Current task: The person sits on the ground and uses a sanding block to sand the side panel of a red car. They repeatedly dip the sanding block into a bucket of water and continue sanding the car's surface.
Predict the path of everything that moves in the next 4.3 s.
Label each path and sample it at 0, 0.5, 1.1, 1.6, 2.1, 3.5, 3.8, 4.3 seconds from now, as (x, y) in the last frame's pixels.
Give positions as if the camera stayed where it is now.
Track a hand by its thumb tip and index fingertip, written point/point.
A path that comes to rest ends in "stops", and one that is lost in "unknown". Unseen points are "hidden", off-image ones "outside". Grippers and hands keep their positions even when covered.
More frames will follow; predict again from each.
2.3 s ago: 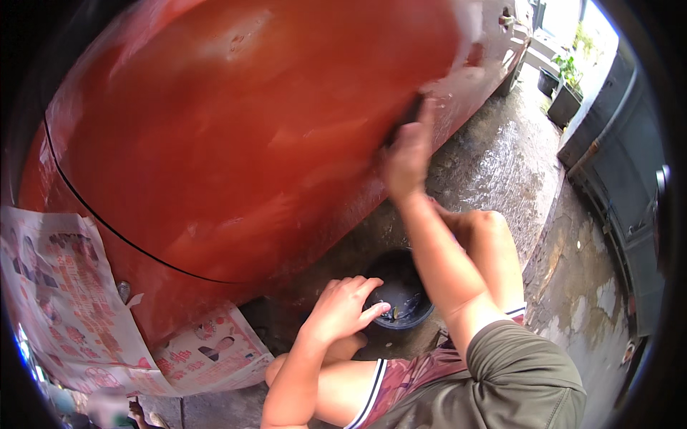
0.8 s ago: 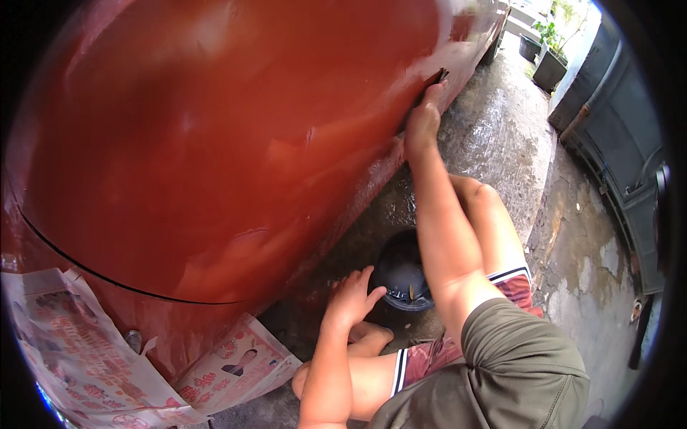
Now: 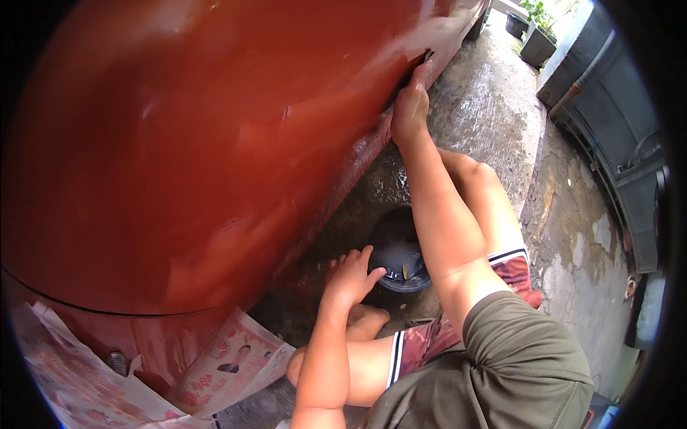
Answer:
black sanding block: (412, 71) (384, 104) (312, 204) (316, 200) (414, 70) (298, 238) (373, 229) (378, 247)
left hand: (381, 270)/(368, 247) (372, 262)/(356, 240) (397, 285)/(387, 264) (394, 284)/(387, 261) (395, 280)/(385, 257) (356, 289)/(346, 268) (314, 282)/(305, 277) (349, 146)/(375, 112)
right hand: (391, 96)/(398, 81) (365, 106)/(395, 86) (313, 183)/(347, 147) (306, 200)/(347, 154) (415, 81)/(384, 60) (332, 181)/(361, 142) (375, 222)/(360, 214) (385, 246)/(362, 242)

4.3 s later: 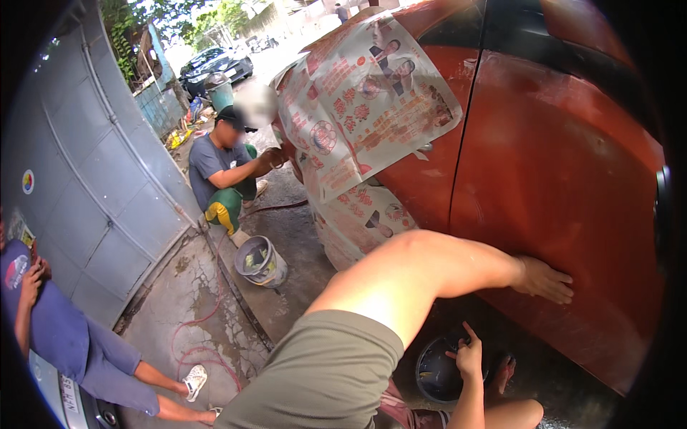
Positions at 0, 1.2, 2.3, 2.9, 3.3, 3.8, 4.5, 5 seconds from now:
black sanding block: (459, 338) hidden (484, 356) (431, 356) (488, 357) (587, 340) (543, 181) (620, 259)
left hand: (536, 291)/(561, 302) (484, 301)/(497, 283) (483, 339)/(497, 334) (481, 261)/(507, 277) (486, 236)/(517, 221) (509, 260)/(533, 247) (454, 323)/(485, 304) unknown
right hand: (461, 343)/(463, 326) (472, 360)/(468, 360) (466, 364)/(470, 353) (426, 364)/(426, 357) (429, 386)/(430, 385) (580, 340)/(594, 333) (549, 216)/(570, 187) (609, 250)/(632, 244)

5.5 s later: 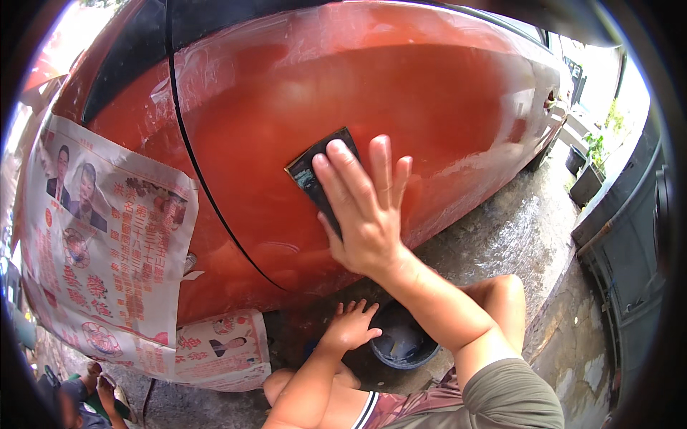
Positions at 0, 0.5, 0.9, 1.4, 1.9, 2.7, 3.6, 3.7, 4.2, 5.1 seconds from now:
black sanding block: (320, 176) (297, 158) (376, 94) (396, 84) (343, 89) (443, 213) (403, 331) (399, 333) hidden hidden
right hand: (382, 164)/(390, 115) (328, 179)/(323, 118) (336, 157)/(346, 96) (354, 137)/(373, 71) (382, 126)/(350, 69) (436, 245)/(441, 192) (404, 335)/(399, 320) (400, 337)/(394, 325) (385, 348)/(383, 331) (448, 254)/(444, 255)

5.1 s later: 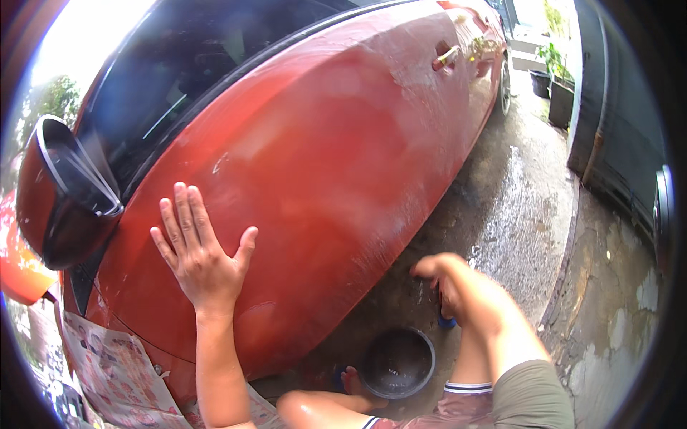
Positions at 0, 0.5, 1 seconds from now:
black sanding block: hidden (486, 305) (517, 256)
right hand: (413, 276)/(415, 274) (484, 294)/(490, 294) (520, 249)/(514, 249)

